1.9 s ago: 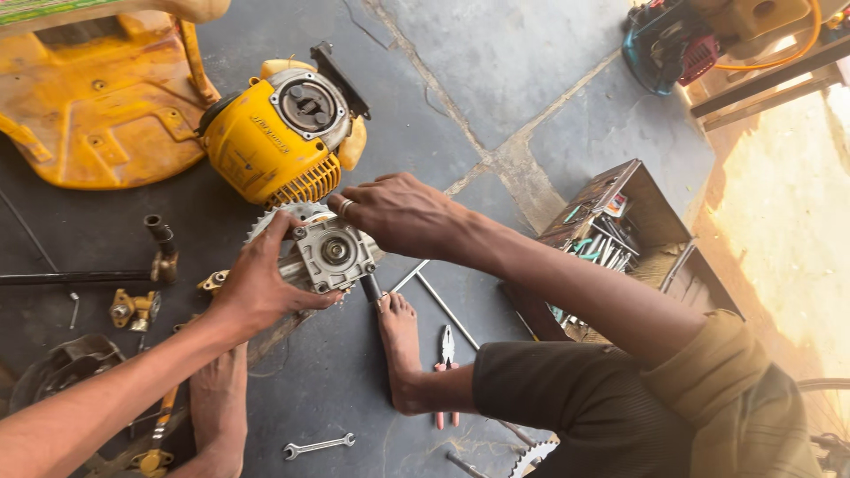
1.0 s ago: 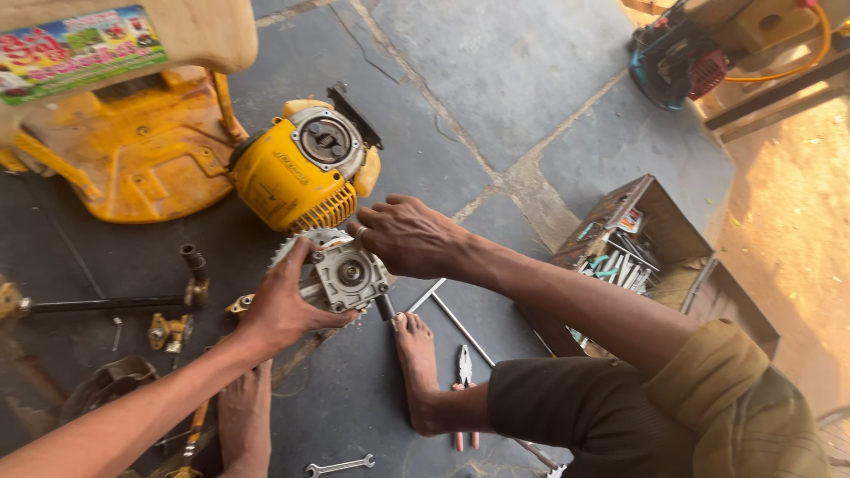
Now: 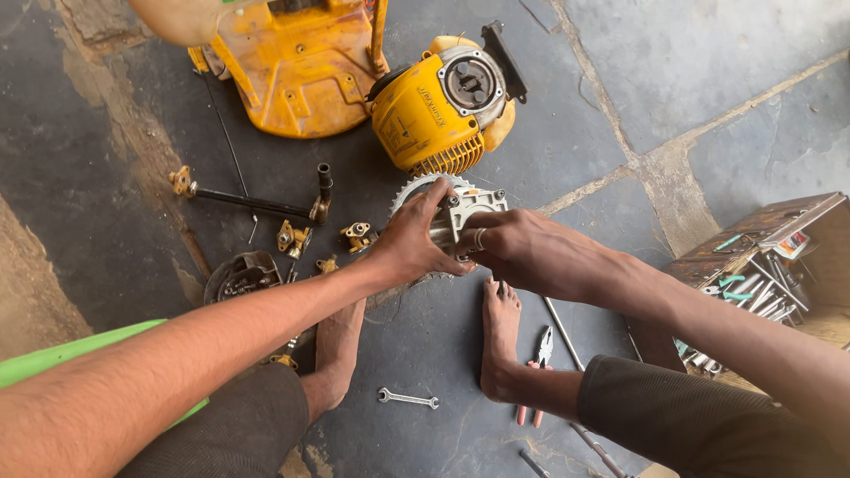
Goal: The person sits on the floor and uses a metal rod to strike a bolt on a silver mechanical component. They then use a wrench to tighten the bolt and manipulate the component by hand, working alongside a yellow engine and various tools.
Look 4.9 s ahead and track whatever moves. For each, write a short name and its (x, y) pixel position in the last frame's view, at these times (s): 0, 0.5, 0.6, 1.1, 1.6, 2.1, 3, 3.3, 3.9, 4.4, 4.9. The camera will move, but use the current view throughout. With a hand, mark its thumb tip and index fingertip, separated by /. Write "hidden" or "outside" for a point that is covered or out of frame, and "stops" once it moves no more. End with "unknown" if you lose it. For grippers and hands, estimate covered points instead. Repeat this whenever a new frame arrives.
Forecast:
right hand: (477, 265)/(453, 250) (485, 270)/(447, 251) (485, 266)/(457, 249) (479, 271)/(451, 249) (484, 278)/(447, 264) (471, 282)/(449, 269) (482, 266)/(448, 256) (476, 271)/(454, 260) (473, 273)/(448, 258) (474, 268)/(457, 253) (468, 252)/(456, 245)

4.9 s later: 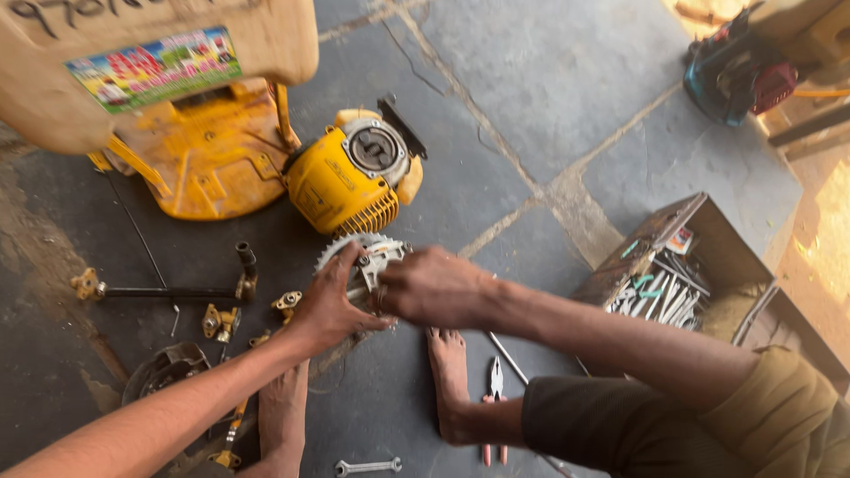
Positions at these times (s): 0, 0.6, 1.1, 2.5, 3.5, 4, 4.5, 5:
silver gearbox with toothed sprocket: (375, 270) (394, 277) stops
long metal T-handle socket wrench: (525, 380) (525, 380) (525, 347) (555, 323) (532, 335) (485, 321) (520, 344) (501, 356)
left hand: (396, 323)/(369, 257) (397, 322)/(385, 239) (399, 319)/(399, 238) (408, 326)/(392, 242) stops
right hand: (386, 304)/(373, 300) (490, 317)/(482, 287) (480, 270)/(476, 262) (713, 235)/(692, 243) (614, 258)/(600, 251) (607, 225)/(585, 209) (638, 256)/(644, 235) (666, 214)/(651, 328)

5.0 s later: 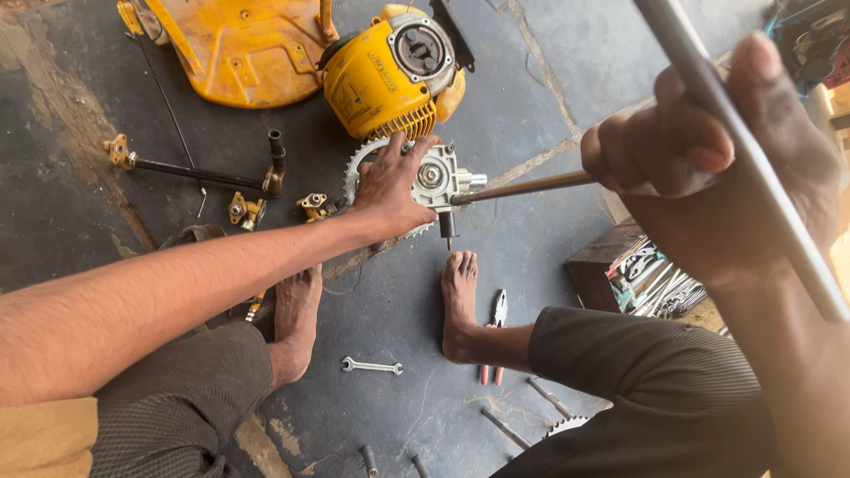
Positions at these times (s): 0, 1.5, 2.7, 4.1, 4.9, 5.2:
long metal T-handle socket wrench: (578, 178) (604, 129) (591, 183) (610, 79) (558, 71) (603, 62)
left hand: (427, 222)/(434, 142) (443, 217)/(441, 138) (440, 221)/(438, 160) (452, 213)/(436, 138) (454, 214)/(428, 153) (454, 214)/(430, 146)
right hand: (783, 58)/(729, 183) (635, 146)/(633, 152) (590, 127)/(622, 150) (671, 77)/(662, 90) (693, 82)/(671, 95) (668, 73)/(648, 87)

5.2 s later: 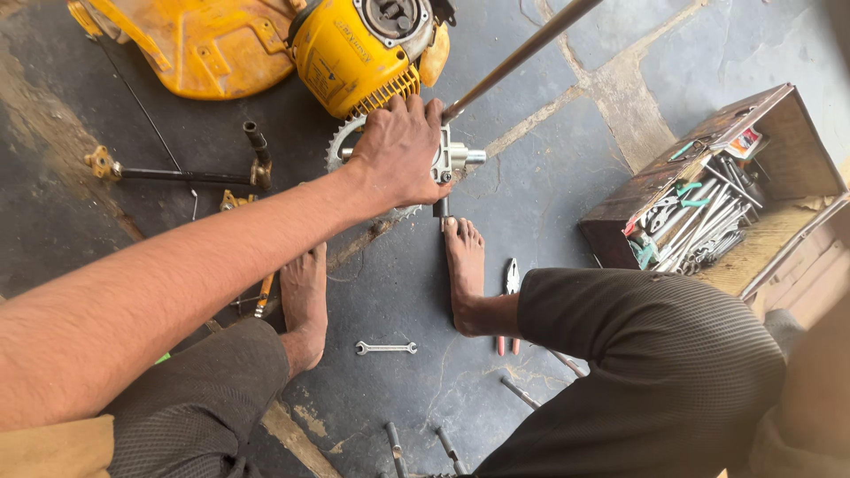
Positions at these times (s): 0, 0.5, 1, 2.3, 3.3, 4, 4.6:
silver gearbox with toothed sprocket: (417, 155) (419, 155) (418, 154) (423, 156) (416, 153) (424, 134) (421, 140)
long metal T-handle socket wrench: (558, 24) (529, 24) (582, 26) (561, 21) outside (580, 72) (587, 12)
left hand: (446, 191)/(410, 121) (447, 189)/(413, 121) (450, 190)/(414, 117) (447, 193)/(416, 116) (458, 184)/(430, 111) (439, 169)/(416, 118) (427, 162)/(428, 119)
right hand: (638, 30)/(617, 48) outside/(629, 18) (675, 9)/(641, 27) (634, 5)/(596, 28) outside outside outside

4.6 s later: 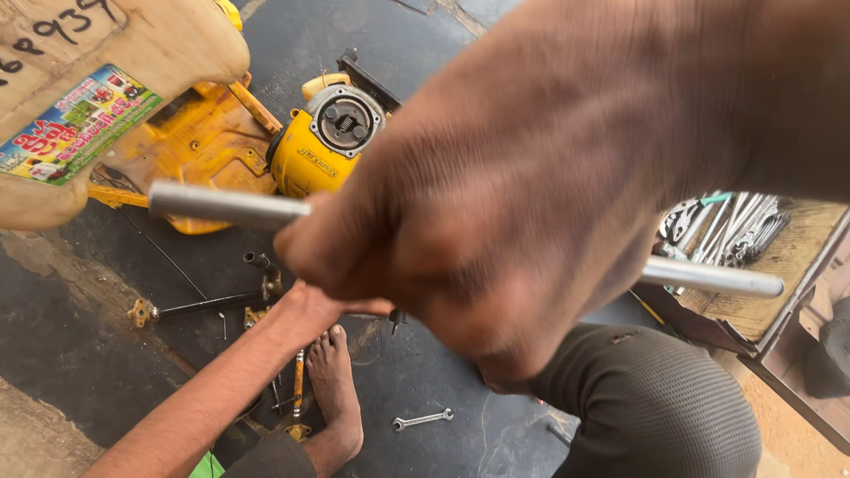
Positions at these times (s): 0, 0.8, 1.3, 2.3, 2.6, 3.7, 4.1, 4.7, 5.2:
silver gearbox with toothed sprocket: (391, 258) (389, 267) (390, 271) (404, 270) stops
long metal T-handle socket wrench: (445, 243) (437, 244) (403, 297) (556, 389) (551, 365) (537, 298) (514, 362) (486, 381) (424, 385)
left hand: (402, 279)/(393, 238) (406, 299)/(381, 240) (422, 295)/(384, 248) (452, 264)/(396, 245) (437, 249)/(386, 251) (447, 249)/(444, 237) (436, 262)/(446, 235) (400, 327)/(444, 252) (407, 325)/(444, 248)
right hand: (211, 319)/(192, 292) (395, 201)/(351, 178) (460, 188)/(420, 207) (618, 296)/(572, 284) (641, 280)/(580, 269) (662, 203)/(635, 270) (573, 293)/(529, 281) (481, 386)/(527, 331) (516, 385)/(452, 305)

